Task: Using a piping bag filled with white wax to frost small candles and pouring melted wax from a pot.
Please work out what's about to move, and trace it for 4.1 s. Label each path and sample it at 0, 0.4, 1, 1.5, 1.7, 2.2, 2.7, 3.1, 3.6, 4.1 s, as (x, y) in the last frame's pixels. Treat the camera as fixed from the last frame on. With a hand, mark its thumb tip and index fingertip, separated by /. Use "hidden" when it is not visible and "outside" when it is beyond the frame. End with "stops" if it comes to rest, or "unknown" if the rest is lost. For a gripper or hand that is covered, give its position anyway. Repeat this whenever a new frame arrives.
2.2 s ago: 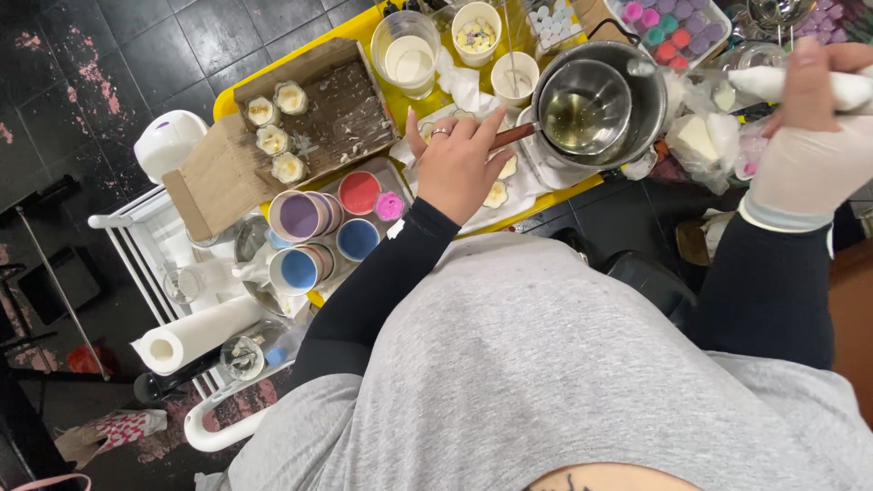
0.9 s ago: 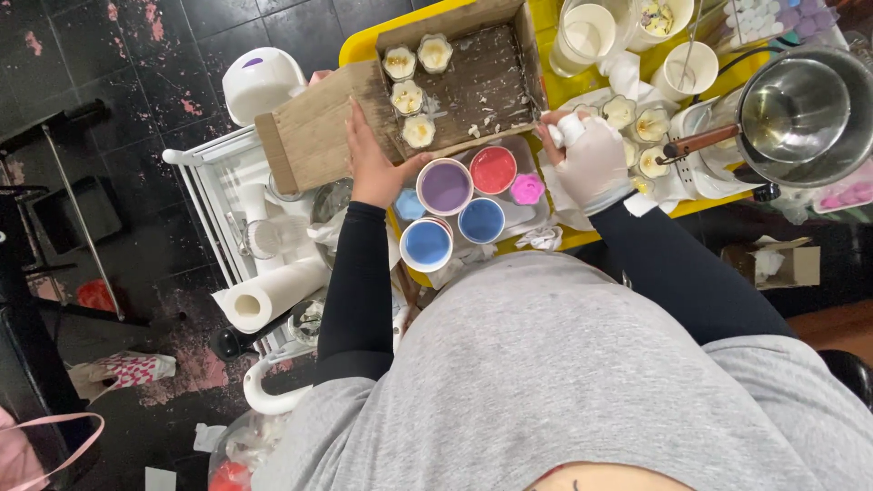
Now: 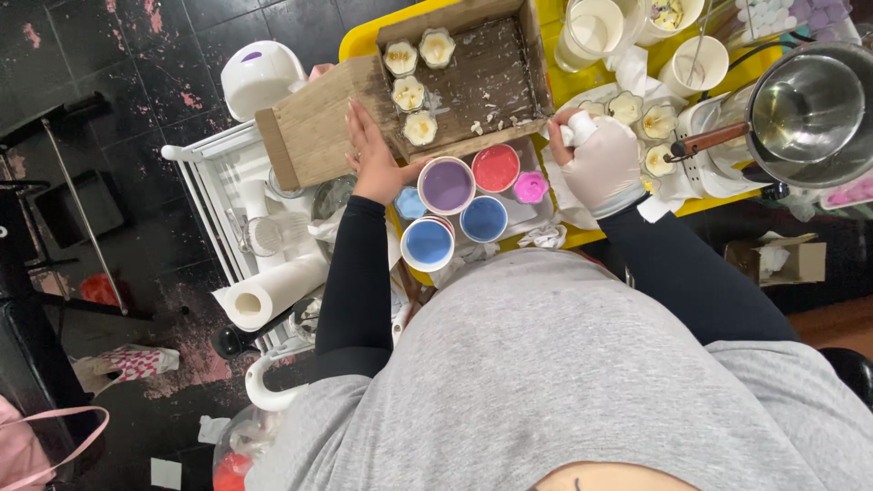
metal spoon with white wrapped handle: (573, 125) (561, 114) (571, 93) (539, 97) (549, 90) (554, 89) (552, 92) (559, 100) (556, 108) (561, 110)
right hand: (550, 124)/(559, 123) (541, 111)/(552, 113) (549, 87)/(556, 95) (515, 93)/(525, 96) (531, 81)/(537, 89) (559, 87)/(561, 86) (563, 87)/(561, 88) (569, 94)/(570, 96) (568, 98)/(568, 102) (574, 99)/(575, 102)

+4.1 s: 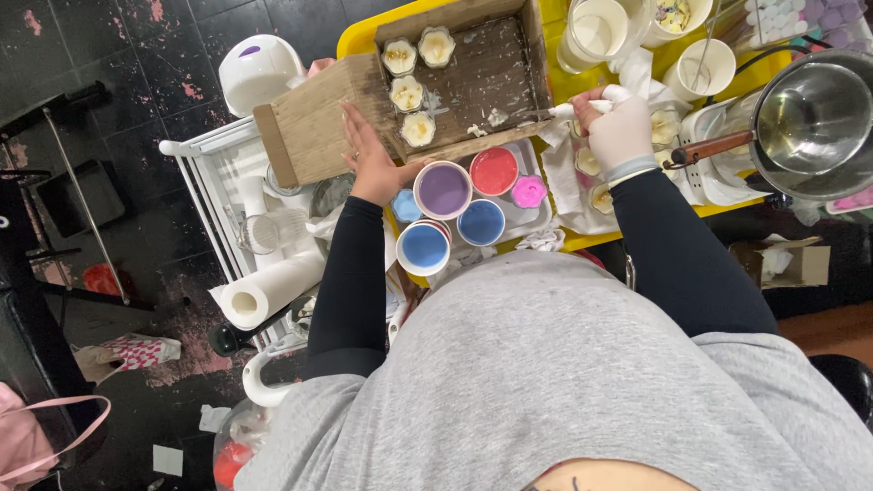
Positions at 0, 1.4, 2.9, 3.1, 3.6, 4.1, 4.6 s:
metal spoon with white wrapped handle: (562, 112) (539, 110) (671, 102) (841, 128) (835, 166) (852, 162) (842, 154)
small steel saucepan with wooden handle: (809, 116) (809, 116) (809, 116) (809, 116) (809, 116) (796, 141) (774, 141)
left hand: (433, 164)/(341, 107) (431, 165)/(339, 108) (424, 160)/(334, 109) (398, 140)/(341, 101) (599, 202)/(599, 128) (695, 188)/(698, 136) (682, 174)/(686, 145)
right hand: (575, 100)/(576, 103) (546, 98)/(547, 103) (733, 101)/(709, 107) outside (845, 175)/(843, 175) (870, 166)/(864, 158) (855, 165)/(861, 149)

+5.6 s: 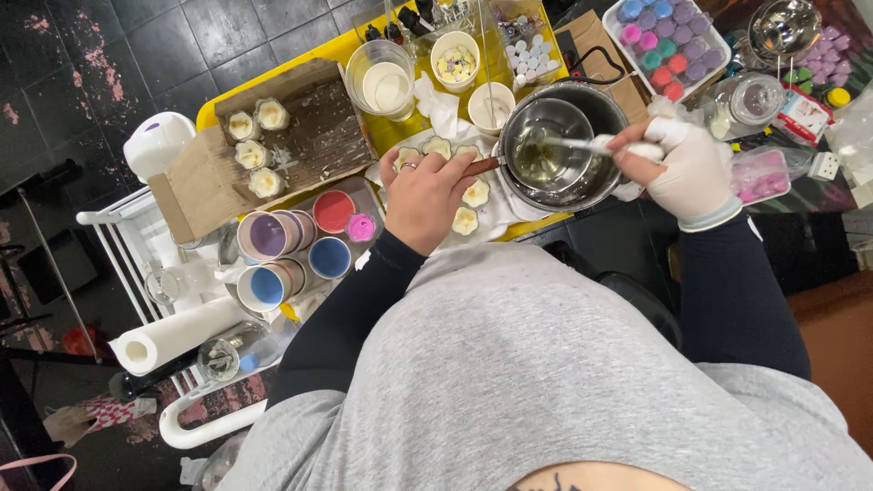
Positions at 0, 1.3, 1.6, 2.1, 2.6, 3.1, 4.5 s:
metal spoon with white wrapped handle: (604, 145) (611, 145) (624, 165) (656, 161) (636, 133) (633, 127) (643, 185)
right hand: (617, 156)/(617, 144) (625, 156)/(629, 150) (640, 182)/(639, 170) (683, 180)/(680, 173) (664, 126)/(670, 128) (652, 113)/(667, 116) (655, 214)/(665, 205)

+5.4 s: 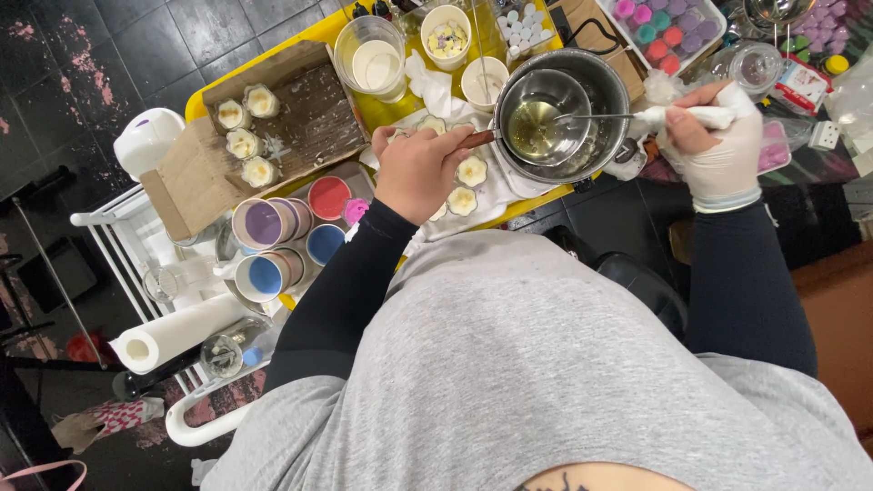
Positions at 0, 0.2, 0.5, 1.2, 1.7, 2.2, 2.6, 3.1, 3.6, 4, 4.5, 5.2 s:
metal spoon with white wrapped handle: (647, 117) (661, 112) (643, 116) (660, 120) (675, 104) (694, 92) (640, 104) (355, 129) (332, 118) (346, 111) (363, 107) (363, 111)
small steel saucepan with wooden handle: (544, 117) (545, 116) (546, 118) (547, 120) (548, 118) (550, 111) (569, 83) stops
left hand: (465, 152)/(471, 132) (466, 153)/(472, 132) (466, 153)/(472, 132) (467, 155)/(473, 134) (467, 153)/(473, 132) (467, 151)/(472, 120) (439, 183)/(402, 108) (178, 194)/(147, 176) (290, 172)/(202, 134) (301, 180)/(204, 141) stops
right hand: (674, 110)/(685, 112) (687, 116)/(701, 118) (669, 112)/(680, 112) (685, 150)/(696, 146) (726, 87)/(715, 109) (764, 83)/(743, 96) (735, 94)/(681, 115) (352, 128)/(359, 124) (329, 126)/(339, 114) (348, 109)/(352, 103) (366, 93)/(366, 97) (361, 89)/(363, 102)

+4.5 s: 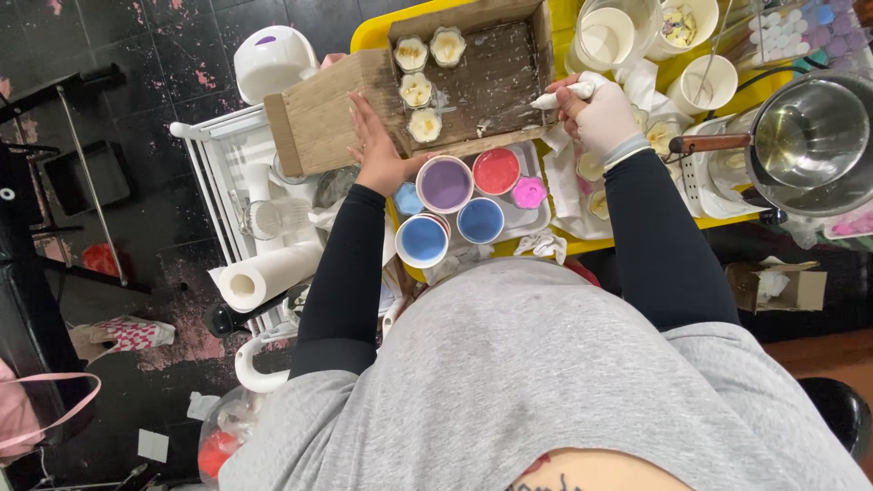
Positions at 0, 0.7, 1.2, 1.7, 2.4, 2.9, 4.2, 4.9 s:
metal spoon with white wrapped handle: (544, 102) (540, 106) (543, 107) (578, 91) (749, 161) (829, 217) (543, 138) (515, 159)
right hand: (557, 90)/(549, 93) (551, 85)/(540, 96) (563, 83)/(548, 98) (601, 74)/(590, 81) (806, 184)/(779, 185) (818, 228)/(824, 226) (527, 129)/(535, 129) (508, 157)/(514, 155)

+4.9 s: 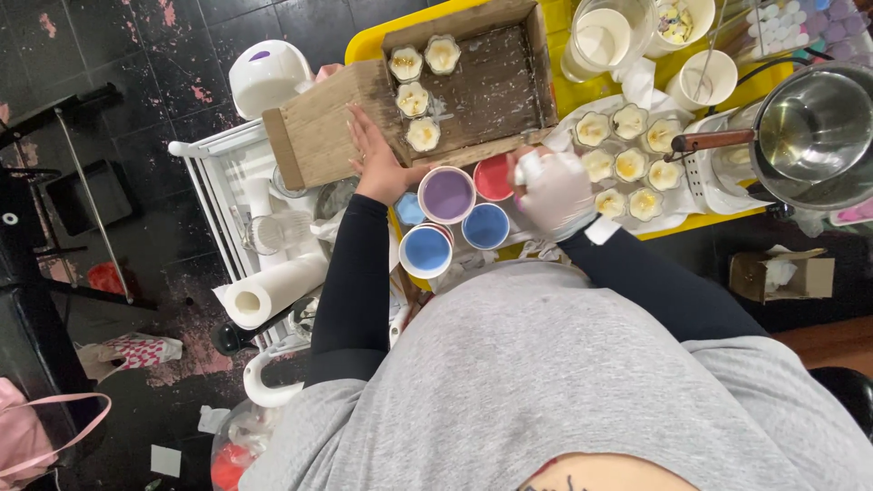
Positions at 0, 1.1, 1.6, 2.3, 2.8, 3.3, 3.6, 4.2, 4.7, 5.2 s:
metal spoon with white wrapped handle: (524, 168) (525, 85) (491, 102) (512, 121) (490, 144) (486, 141) (476, 139) (478, 140) (475, 136) (471, 138)
right hand: (517, 167)/(522, 164) (501, 83)/(515, 91) (477, 98)/(492, 103) (492, 122)/(498, 114) (490, 163)/(482, 150) (482, 160)/(482, 148) (477, 161)/(475, 150) (474, 155)/(479, 145) (474, 151)/(477, 140) (468, 155)/(473, 143)

